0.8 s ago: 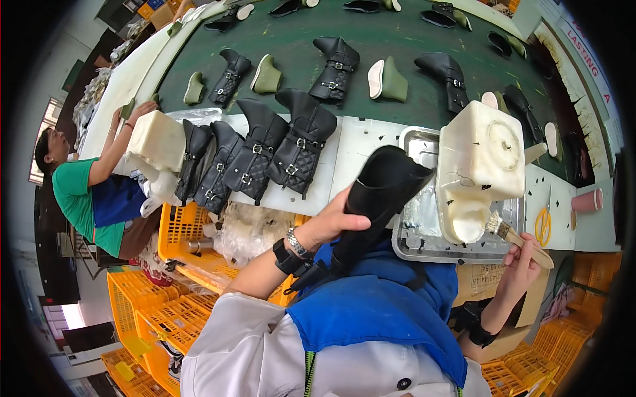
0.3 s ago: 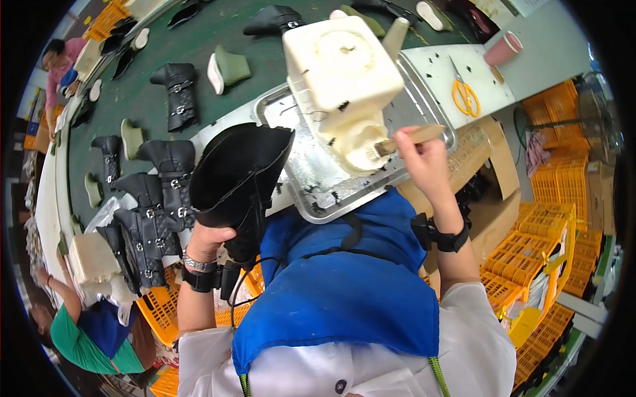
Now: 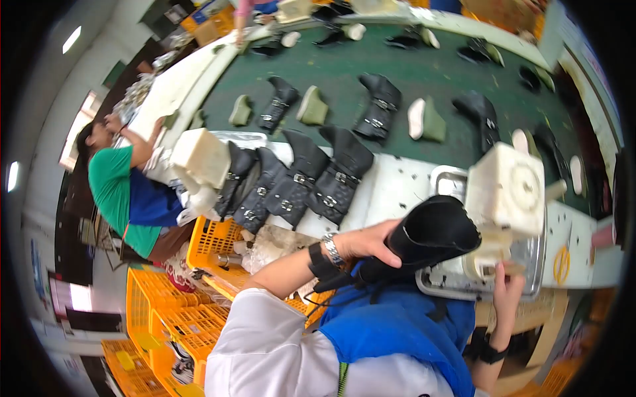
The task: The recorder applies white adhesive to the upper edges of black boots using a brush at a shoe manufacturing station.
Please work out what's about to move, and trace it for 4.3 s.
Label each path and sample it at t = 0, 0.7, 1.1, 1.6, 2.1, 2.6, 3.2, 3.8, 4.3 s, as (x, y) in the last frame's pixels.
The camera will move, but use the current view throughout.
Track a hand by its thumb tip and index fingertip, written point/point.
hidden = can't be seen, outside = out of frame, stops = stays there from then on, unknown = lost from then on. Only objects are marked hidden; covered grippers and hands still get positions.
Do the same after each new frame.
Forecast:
black buckled boot upper: (417, 241) (410, 227) (420, 246) (423, 268) (415, 262) (415, 260) (431, 242) (431, 232) (427, 214)
wooden-handled glue brush: (502, 269) (515, 266) (532, 271) (513, 271) (512, 264) (522, 251) (513, 247) (497, 250) (489, 257)
left hand: (399, 269)/(427, 228) (388, 247)/(422, 216) (375, 262)/(417, 235) (379, 277)/(422, 249) (357, 288)/(393, 252) (367, 291)/(406, 237) (405, 270)/(430, 225) (403, 263)/(425, 216) (404, 245)/(425, 211)
right hand: (501, 266)/(499, 268) (517, 262)/(513, 264) (531, 263)/(524, 265) (502, 266)/(504, 257) (501, 257)/(503, 255) (513, 247)/(510, 248) (508, 240)/(501, 243) (487, 244)/(486, 244) (481, 252)/(476, 252)

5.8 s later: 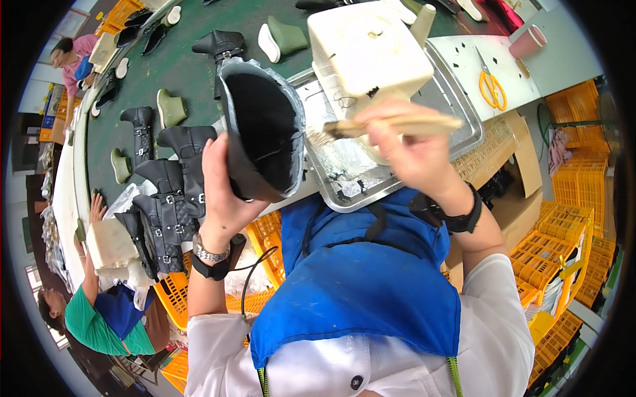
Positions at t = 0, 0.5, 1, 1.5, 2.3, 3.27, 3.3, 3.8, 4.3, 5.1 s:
black buckled boot upper: (260, 134) (282, 188) (311, 204) (315, 210) (280, 198) (260, 146) (260, 144) (260, 117) (113, 141) (106, 179)
wooden-handled glue brush: (386, 127) (358, 73) (335, 129) (360, 133) (420, 123) (402, 120) stops
left hand: (265, 182)/(232, 138) (235, 196)/(274, 165) (253, 228)/(306, 189) (263, 234)/(310, 196) (241, 240)/(282, 180) (246, 151)/(243, 130) (252, 148)/(242, 128) (248, 176)/(240, 148) (117, 188)/(117, 179) (91, 152)/(93, 140)
right hand: (360, 137)/(356, 126) (349, 61)/(330, 64) (317, 152)/(310, 147) (348, 149)/(348, 144) (403, 129)/(399, 129) (322, 226)/(308, 169) (316, 226)/(301, 167) (290, 188)/(276, 148) (354, 213)/(334, 192) (415, 248)/(417, 247)

